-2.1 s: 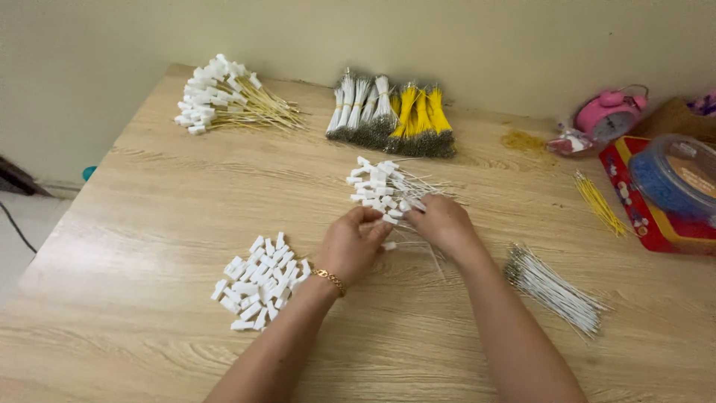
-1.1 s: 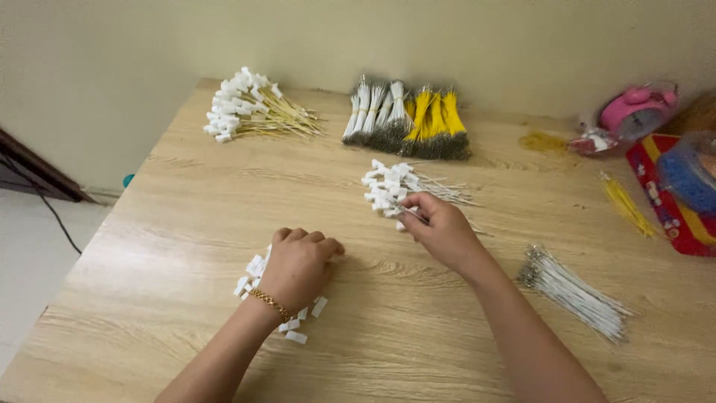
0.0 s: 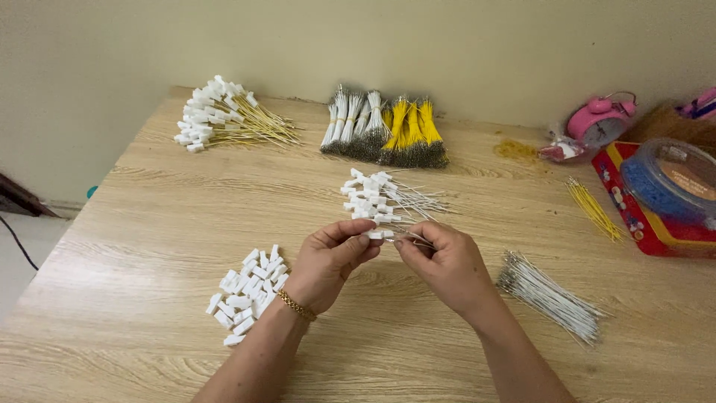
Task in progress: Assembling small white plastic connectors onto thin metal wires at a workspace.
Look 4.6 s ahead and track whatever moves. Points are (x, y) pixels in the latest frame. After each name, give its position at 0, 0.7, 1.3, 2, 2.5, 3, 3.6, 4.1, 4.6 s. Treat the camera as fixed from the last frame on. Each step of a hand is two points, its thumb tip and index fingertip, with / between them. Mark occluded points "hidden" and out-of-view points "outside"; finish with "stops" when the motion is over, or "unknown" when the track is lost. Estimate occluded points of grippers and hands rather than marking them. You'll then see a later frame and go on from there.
small bunch of thin white wires: (415, 238) (406, 239) (401, 245) (414, 215) (411, 233) (409, 238) (416, 235) (411, 239) (409, 244)
left hand: (365, 242)/(368, 227) (370, 244)/(372, 229) (368, 246)/(374, 234) (278, 255)/(267, 257) (375, 240)/(378, 232) (377, 237)/(381, 237) (362, 226)/(370, 232) (366, 228)/(372, 237) (366, 229)/(373, 238)
right hand: (399, 248)/(401, 248) (396, 252)/(397, 253) (390, 256)/(389, 254) (414, 227)/(405, 208) (401, 243)/(401, 240) (398, 244)/(395, 242) (404, 242)/(401, 239) (401, 253)/(395, 249) (399, 257)/(395, 255)

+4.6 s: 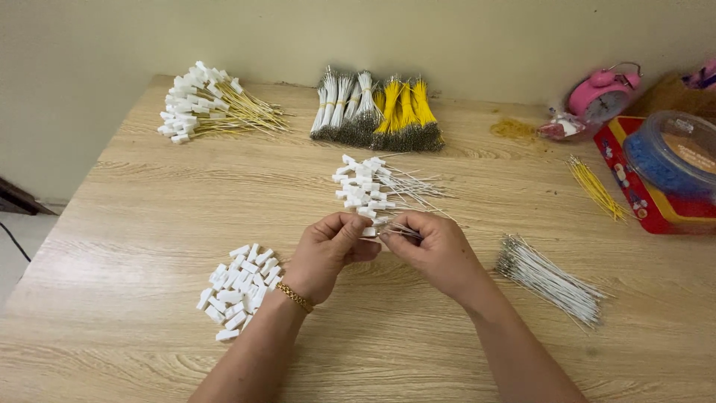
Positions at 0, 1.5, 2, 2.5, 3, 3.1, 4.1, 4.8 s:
small bunch of thin white wires: (401, 232) (397, 209) (395, 218) (376, 222) (382, 204) (376, 201) (384, 206) (388, 205)
white plastic connector: (369, 232) (352, 248) (352, 248) (359, 227) hidden hidden hidden hidden
left hand: (356, 217)/(364, 226) (274, 267)/(269, 254) (290, 323)/(289, 305) (306, 299)/(310, 285) (356, 197)/(362, 189) (360, 202)/(364, 197) (345, 199)/(357, 188) (361, 205)/(365, 200)
right hand: (390, 245)/(386, 243) (395, 218)/(389, 212) (384, 224)/(379, 218) (372, 232)/(377, 231) (380, 192)/(376, 206) (378, 202)/(374, 215) (380, 213)/(374, 201) (378, 214)/(374, 209)

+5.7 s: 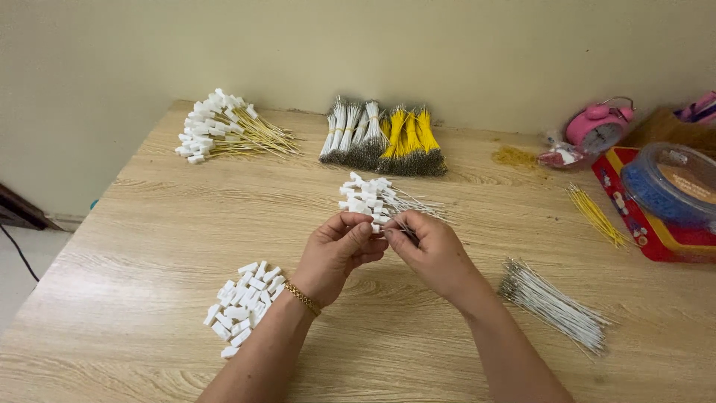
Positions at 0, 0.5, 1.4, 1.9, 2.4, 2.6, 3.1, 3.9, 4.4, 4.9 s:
small bunch of thin white wires: (401, 228) (399, 233) (397, 226) (397, 228) (399, 231) (392, 232) (388, 236) (392, 219) (397, 226) (393, 226)
white plastic connector: hidden hidden (321, 266) (359, 227) (361, 229) (360, 229) (362, 233) (362, 237) (362, 237) hidden
left hand: (364, 224)/(367, 221) (371, 231)/(368, 225) (313, 276)/(313, 264) (364, 238)/(360, 216) (360, 235)/(359, 218) (359, 235)/(357, 218) (362, 237)/(361, 224) (309, 313)/(304, 297) (333, 258)/(329, 248) (350, 216)/(356, 213)
right hand: (390, 236)/(388, 236) (389, 236)/(389, 244) (381, 230)/(381, 231) (387, 235)/(383, 227) (387, 239)/(387, 237) (389, 239)/(384, 237) (379, 245)/(378, 244) (386, 226)/(384, 216) (385, 233)/(377, 228) (388, 232)/(383, 223)

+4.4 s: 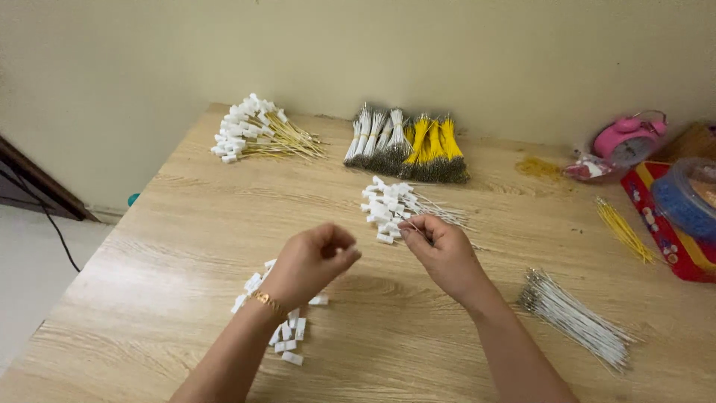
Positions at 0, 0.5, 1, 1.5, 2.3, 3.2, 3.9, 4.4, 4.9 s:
white plastic connector: hidden hidden hidden hidden hidden (322, 294) (384, 224) (387, 227) (390, 228)
left hand: (355, 258)/(351, 248) (373, 218)/(378, 216) (373, 217)/(377, 217) (369, 220)/(378, 220) (380, 226)/(380, 230) (320, 304)/(319, 290) (374, 220)/(377, 211) (376, 223)/(377, 218) (381, 226)/(379, 221)

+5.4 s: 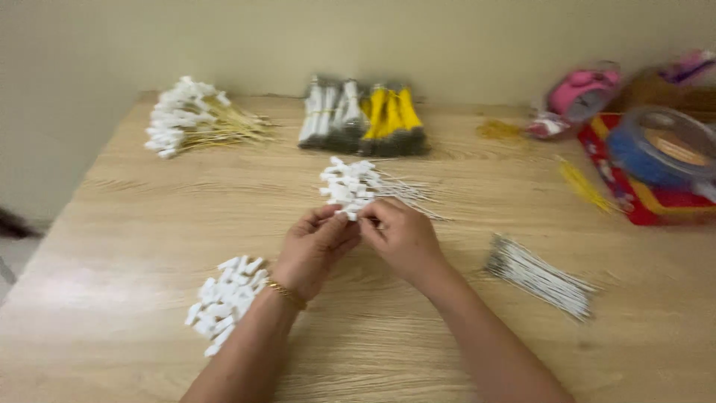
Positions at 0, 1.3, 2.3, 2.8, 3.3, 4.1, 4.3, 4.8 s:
small bunch of metal-tipped white wires: hidden (558, 234) (479, 245) (400, 238) (377, 224) (395, 224) stops
left hand: (340, 217)/(336, 211) (540, 340)/(546, 288) (495, 241)/(498, 215) (277, 268)/(270, 258) (278, 271)/(277, 267) (361, 241)/(355, 222) stops
right hand: (359, 224)/(360, 223) (567, 246)/(567, 252) (482, 271)/(482, 289) (389, 256)/(380, 243) (369, 233)/(363, 236) (384, 233)/(383, 238) stops

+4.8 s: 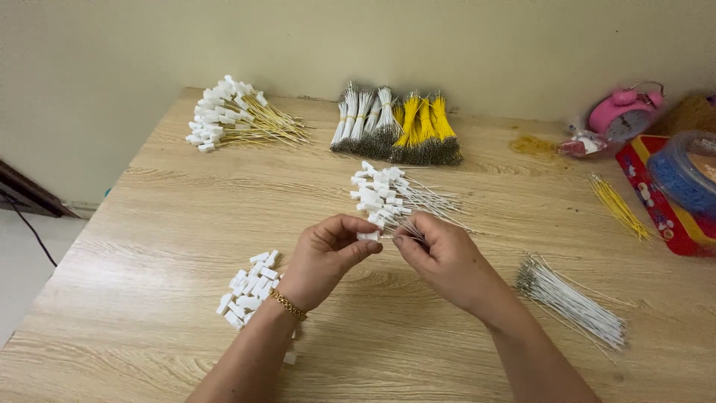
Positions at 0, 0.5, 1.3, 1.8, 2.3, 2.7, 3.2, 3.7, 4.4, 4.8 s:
small bunch of metal-tipped white wires: (411, 232) (416, 235) (399, 241) (398, 230) (416, 207) (416, 222) (419, 226) (412, 227) (406, 229) (401, 226)
left hand: (378, 249)/(374, 229) (369, 241)/(367, 224) (380, 252)/(377, 237) (356, 258)/(347, 210) (275, 253)/(270, 245) (286, 247)/(283, 245) (361, 229)/(368, 219) (365, 232)/(372, 224) stops
right hand: (402, 242)/(400, 249) (405, 246)/(403, 250) (392, 248)/(389, 246) (397, 239)/(397, 241) (409, 211)/(407, 210) (403, 231)/(394, 227) (398, 237)/(394, 231) (399, 237)/(395, 234) stops

